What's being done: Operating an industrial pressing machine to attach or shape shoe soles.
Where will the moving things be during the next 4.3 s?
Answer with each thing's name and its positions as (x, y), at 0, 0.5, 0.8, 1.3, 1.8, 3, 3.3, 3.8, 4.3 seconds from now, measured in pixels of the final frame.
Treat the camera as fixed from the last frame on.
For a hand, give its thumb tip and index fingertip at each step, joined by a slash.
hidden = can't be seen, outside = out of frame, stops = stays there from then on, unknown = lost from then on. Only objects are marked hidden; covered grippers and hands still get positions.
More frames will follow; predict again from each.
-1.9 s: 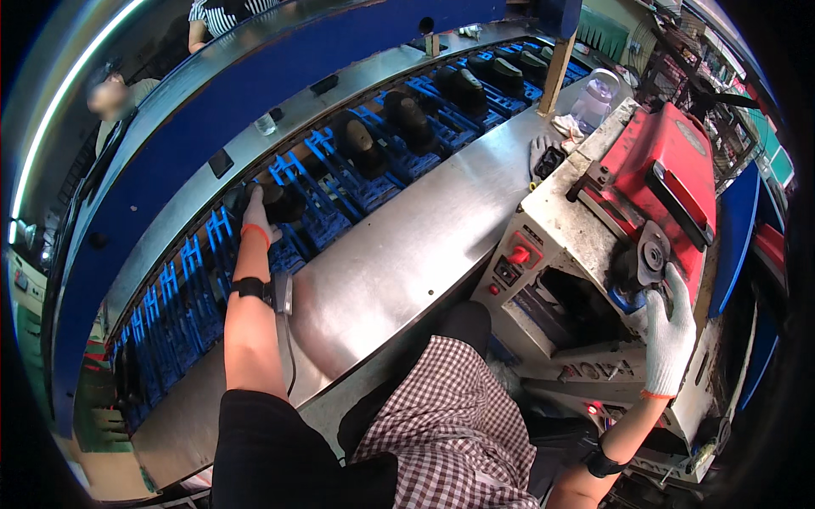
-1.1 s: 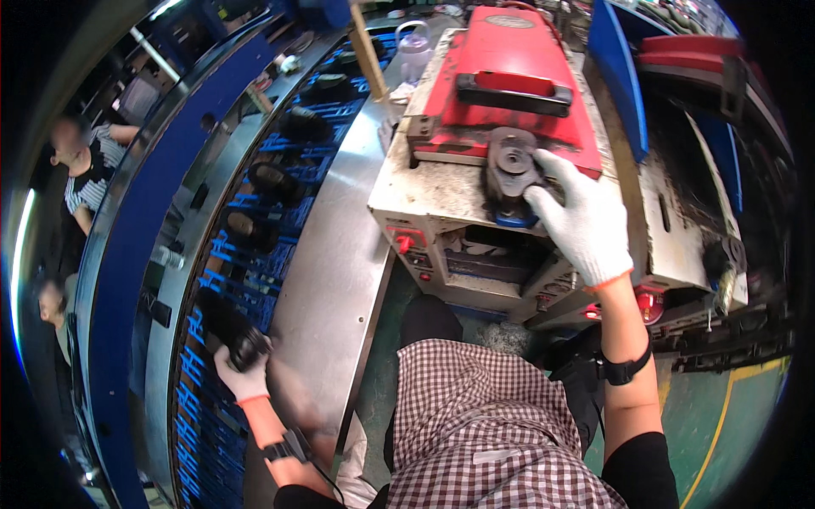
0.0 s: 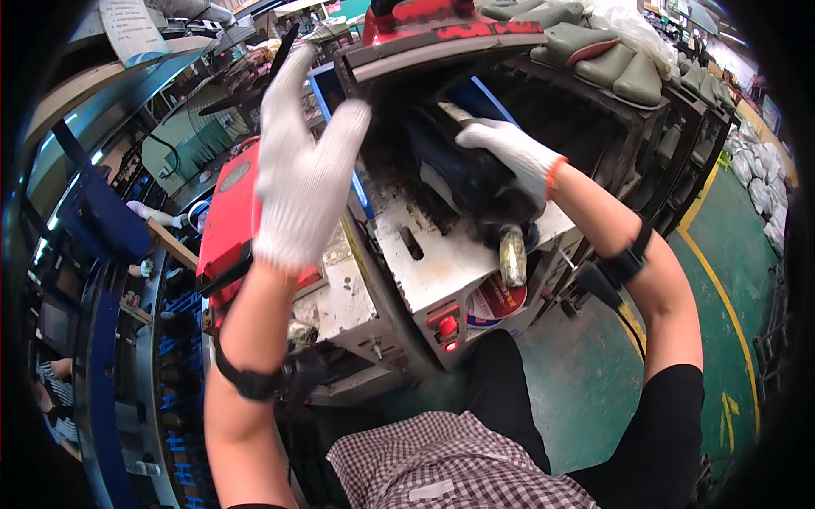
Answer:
black leather shoe on a last: (461, 172) (434, 150) (435, 157) hidden hidden hidden hidden hidden hidden
red press lid with black handle: (439, 45) (453, 46) (477, 71) (435, 135) (424, 131) (401, 144) stops
cam latch with taped handle: (511, 235) (511, 235) (511, 235) (508, 211) (506, 210) (506, 218) stops
left hand: (357, 108)/(305, 52) (434, 14)/outside (439, 49)/(427, 18) (479, 168)/(482, 151) (472, 169)/(475, 155) (273, 256)/(265, 254) stops
right hand: (459, 140)/(449, 138) (423, 163)/(436, 129) (461, 171)/(469, 137) (504, 286)/(495, 267) (563, 180)/(556, 159) (474, 143)/(480, 141) stops

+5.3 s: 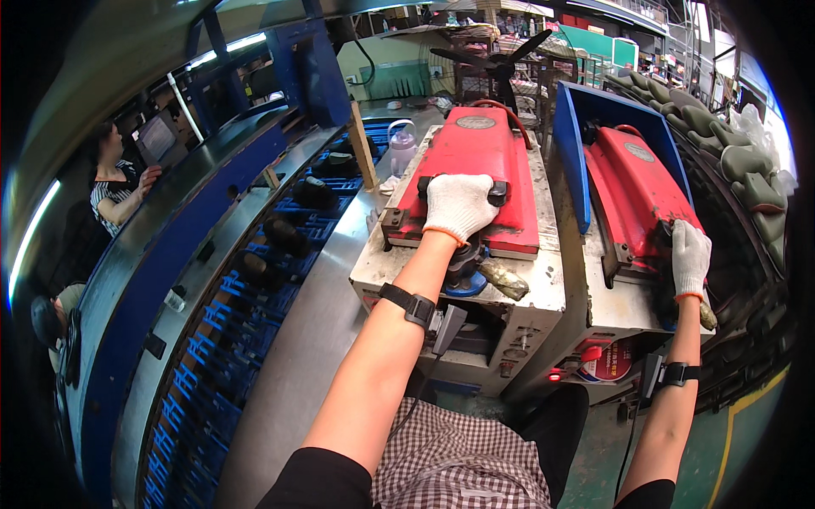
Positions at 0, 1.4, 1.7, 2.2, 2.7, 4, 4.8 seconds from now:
left hand: (491, 201)/(481, 195) (515, 206)/(484, 204) (514, 202)/(481, 202) (373, 82)/(372, 79) (505, 209)/(474, 211) (510, 203)/(478, 204) (511, 207)/(479, 204)

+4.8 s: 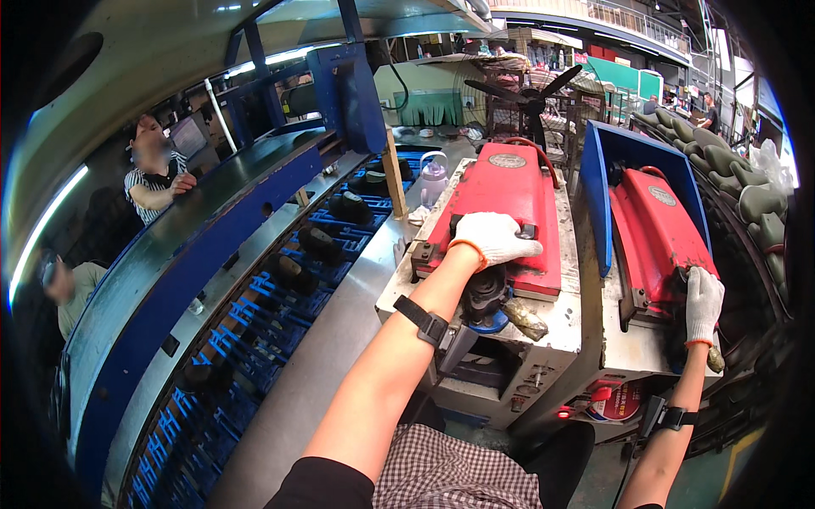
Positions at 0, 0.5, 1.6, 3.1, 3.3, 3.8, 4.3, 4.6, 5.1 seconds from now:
black leather shoe on a last: hidden hidden hidden hidden (500, 208) (342, 276) (260, 293) (276, 289) (276, 289)
cam latch with taped handle: (488, 286) (488, 286) (487, 290) (445, 293) stops
left hand: (539, 250)/(507, 245) (541, 253)/(509, 249) (545, 253)/(519, 246) (517, 203)/(504, 140) (441, 226)/(432, 207) (323, 269)/(353, 264) (271, 298)/(262, 302) (258, 303)/(237, 299) (210, 350)/(196, 385)
right hand: (695, 273)/(694, 274) (695, 277)/(694, 280) (529, 307)/(527, 277) (499, 232)/(511, 203) (520, 183)/(517, 197) (445, 282)/(436, 239) (550, 304)/(544, 280) (563, 303)/(559, 282) (561, 306)/(555, 284)

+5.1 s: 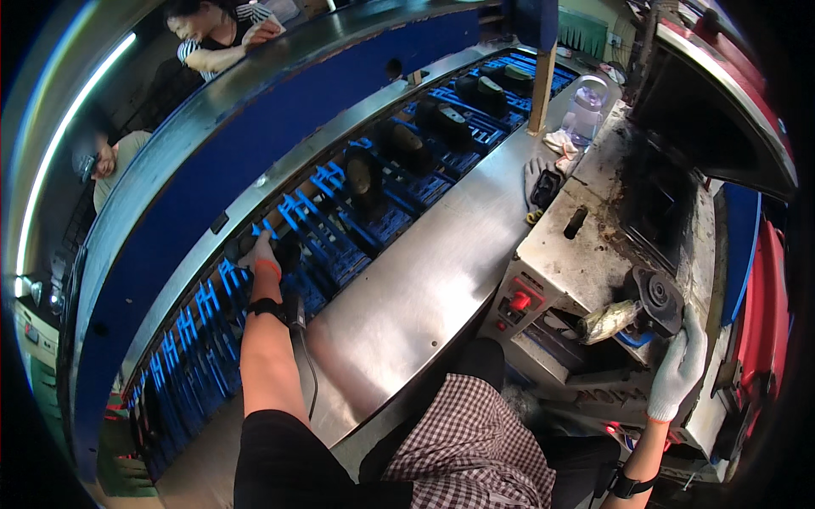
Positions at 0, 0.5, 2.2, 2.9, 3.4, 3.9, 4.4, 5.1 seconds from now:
black leather shoe on a last: (269, 249) (303, 253) (681, 198) hidden hidden hidden hidden hidden
red press lid with black handle: (713, 102) (713, 102) (736, 135) (685, 200) (684, 196) (691, 200) stops
left hand: (268, 227)/(243, 263) (275, 274)/(293, 254) unknown
right hand: (686, 337)/(693, 310) (685, 334)/(691, 304) (645, 190)/(664, 191) (588, 342)/(545, 313) (648, 347)/(616, 346) (721, 428)/(734, 410) unknown

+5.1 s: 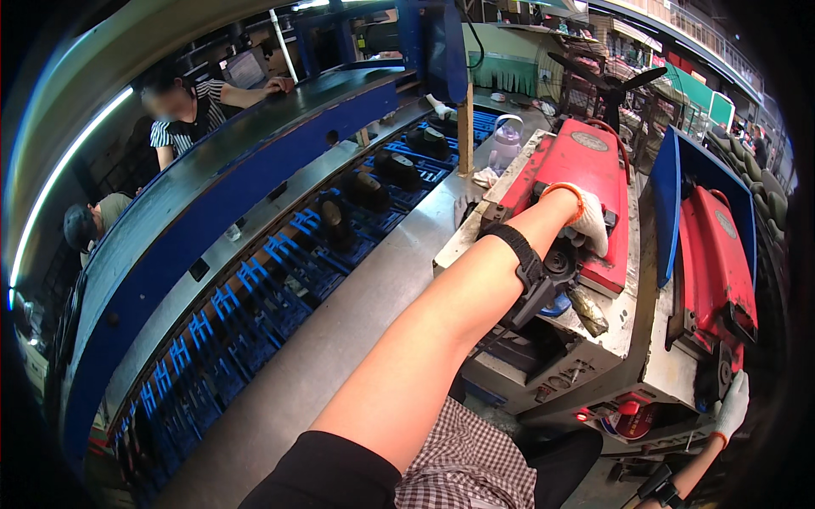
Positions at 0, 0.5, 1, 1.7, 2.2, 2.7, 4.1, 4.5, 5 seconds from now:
black leather shoe on a last: hidden hidden hidden hidden hidden hidden hidden (714, 290) (706, 308)
red press lid with black handle: (716, 267) (716, 267) (716, 267) (716, 267) (716, 267) (716, 267) (753, 254) (784, 211) (748, 199)
left hand: (600, 258)/(580, 246) (596, 257)/(577, 244) (595, 256)/(575, 242) (596, 255)/(575, 240) (593, 253)/(574, 236) (658, 256)/(656, 223) (754, 285)/(761, 256) (779, 218)/(782, 179) (691, 262)/(679, 229)
right hand: (734, 379)/(743, 371) (737, 373)/(741, 369) (738, 371)/(739, 368) (738, 370)/(739, 368) (735, 372)/(738, 370) (740, 373)/(740, 373) (717, 331)/(730, 307) (719, 282)/(727, 273) (743, 338)/(733, 302)

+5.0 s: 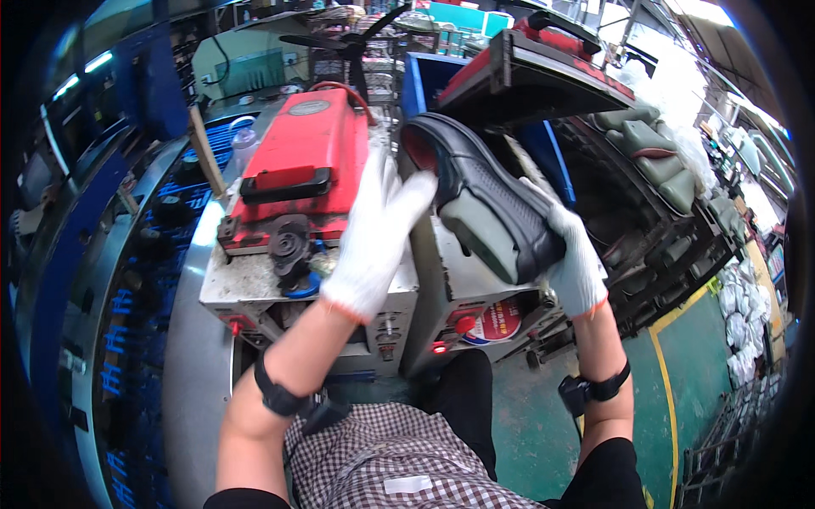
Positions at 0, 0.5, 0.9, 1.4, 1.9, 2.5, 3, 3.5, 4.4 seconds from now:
black leather shoe on a last: (481, 201) (199, 314) (153, 346) (135, 322) (132, 323) (132, 323) (132, 323) hidden hidden
black leather shoe on a last: (112, 427) (112, 427) (112, 427) (112, 427) (112, 424) (119, 412) (146, 431) (375, 275) (494, 166)
left hand: (412, 172)/(403, 144) (173, 355)/(186, 322) (144, 337)/(140, 335) (149, 322)/(130, 328) (98, 421)/(109, 430) (98, 407)/(109, 419) (141, 463)/(146, 429) (331, 374)/(323, 292) (519, 41)/(503, 29)
right hand: (551, 207)/(522, 178) (311, 335)/(277, 267) (403, 253)/(398, 229) (412, 252)/(405, 235) (405, 252)/(397, 236) (401, 258)/(396, 245) (402, 261)/(395, 245) (393, 361)/(394, 266) (485, 181)/(490, 155)

